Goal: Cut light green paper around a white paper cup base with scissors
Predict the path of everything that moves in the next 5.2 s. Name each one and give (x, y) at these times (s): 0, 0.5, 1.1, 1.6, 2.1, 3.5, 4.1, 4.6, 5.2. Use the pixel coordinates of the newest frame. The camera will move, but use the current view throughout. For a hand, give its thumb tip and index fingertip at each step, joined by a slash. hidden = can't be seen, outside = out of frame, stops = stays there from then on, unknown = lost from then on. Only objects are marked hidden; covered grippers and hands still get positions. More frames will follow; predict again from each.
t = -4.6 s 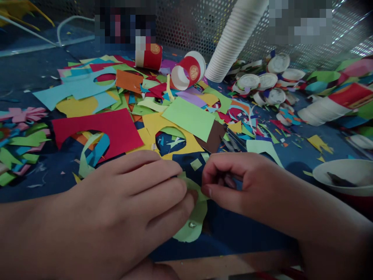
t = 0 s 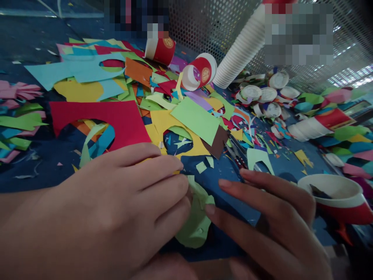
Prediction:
light green paper circle: (193, 218) (193, 217) (193, 217) (192, 217) (193, 219) (185, 230) (189, 230) (198, 232) (196, 229)
left hand: (203, 259)/(181, 207) (206, 255)/(181, 205) (204, 260)/(179, 208) (203, 258)/(182, 206) (200, 255)/(180, 209) (192, 231)/(175, 204) (195, 188)/(189, 190) (197, 185)/(186, 197) (202, 183)/(194, 182)

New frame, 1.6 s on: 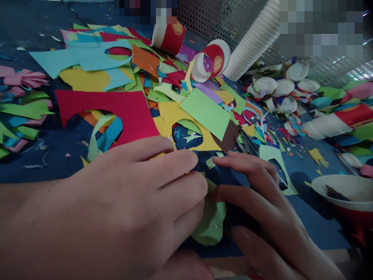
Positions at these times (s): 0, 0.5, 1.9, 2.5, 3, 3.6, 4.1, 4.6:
light green paper circle: (208, 216) (208, 218) (199, 229) (204, 229) (211, 231) (209, 228) (209, 227) (214, 219)
left hand: (221, 260)/(192, 203) (217, 257)/(190, 205) (205, 229)/(185, 201) (209, 185)/(200, 186) (209, 181)/(197, 194) (214, 180)/(204, 179) (237, 171)/(228, 185) (227, 162)/(193, 152)
right hand: (233, 216)/(212, 199) (248, 219)/(224, 206) (216, 182)/(214, 193) (235, 220)/(222, 209) (228, 221)/(216, 208) (226, 215)/(214, 203) (228, 217)/(213, 204) (266, 201)/(262, 189)

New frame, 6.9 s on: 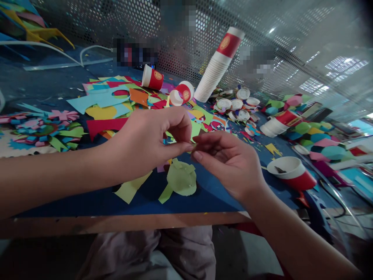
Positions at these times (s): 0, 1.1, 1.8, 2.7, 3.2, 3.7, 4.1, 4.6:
light green paper circle: (182, 178) (182, 178) (182, 178) (190, 178) (191, 176) (190, 174) (191, 179) (191, 178)
small light green paper square: (194, 146) (194, 155) (199, 163) (197, 188) (196, 188) (195, 192) stops
left hand: (188, 141)/(183, 142) (186, 156)/(193, 144) (189, 158)/(201, 149) (181, 192)/(178, 195) (191, 194)/(186, 179) (206, 190)/(187, 172) (181, 227)/(176, 196) (185, 227)/(179, 195)
right hand: (192, 154)/(194, 144) (200, 157)/(195, 158) (201, 167)/(202, 170) (210, 197)/(200, 196) (206, 201)/(196, 197) (217, 200)/(205, 186) (208, 202)/(196, 190) (203, 204)/(194, 191)

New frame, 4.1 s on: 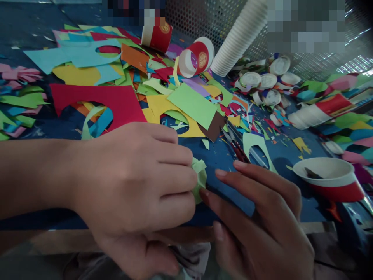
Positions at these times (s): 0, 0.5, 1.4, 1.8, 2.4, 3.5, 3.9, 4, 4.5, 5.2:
left hand: (179, 254)/(176, 202) (185, 263)/(179, 201) (185, 251)/(173, 206) (186, 255)/(179, 204) (185, 251)/(175, 205) (181, 252)/(175, 204) (182, 251)/(182, 204) (181, 252)/(179, 205) (182, 251)/(176, 207) (182, 248)/(180, 203)
right hand: (219, 215)/(205, 197) (212, 217)/(202, 198) (204, 223)/(207, 190) (201, 228)/(202, 201) (201, 225)/(204, 194) (230, 215)/(219, 201) (228, 195)/(204, 188) (222, 194)/(202, 185) (218, 192)/(203, 187) (225, 193)/(203, 188)

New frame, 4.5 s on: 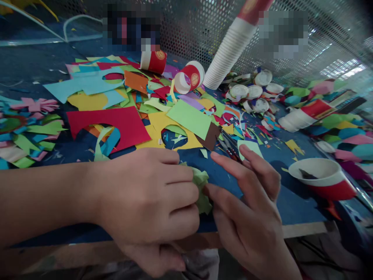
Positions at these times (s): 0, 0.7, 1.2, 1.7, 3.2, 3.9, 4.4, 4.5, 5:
light green paper circle: (201, 191) (201, 192) (202, 192) (202, 191) (202, 194) (195, 196) (196, 197) (197, 197) (193, 192)
left hand: (191, 257)/(182, 215) (190, 254)/(185, 212) (191, 260)/(185, 215) (192, 256)/(185, 215) (189, 251)/(188, 212) (201, 168)/(201, 174) (201, 163)/(193, 170) (201, 164)/(192, 169) (199, 154)/(193, 165)
right hand: (218, 199)/(204, 195) (225, 199)/(205, 196) (228, 206)/(218, 208) unknown

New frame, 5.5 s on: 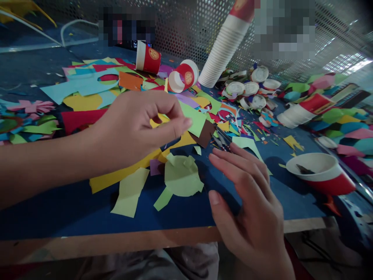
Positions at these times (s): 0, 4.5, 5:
light green paper circle: (182, 177) (177, 174) (174, 163)
blue hot glue gun: (349, 218) hidden (362, 201)
left hand: (183, 118)/(173, 131) (178, 200)/(193, 161) (194, 189)/(185, 140)

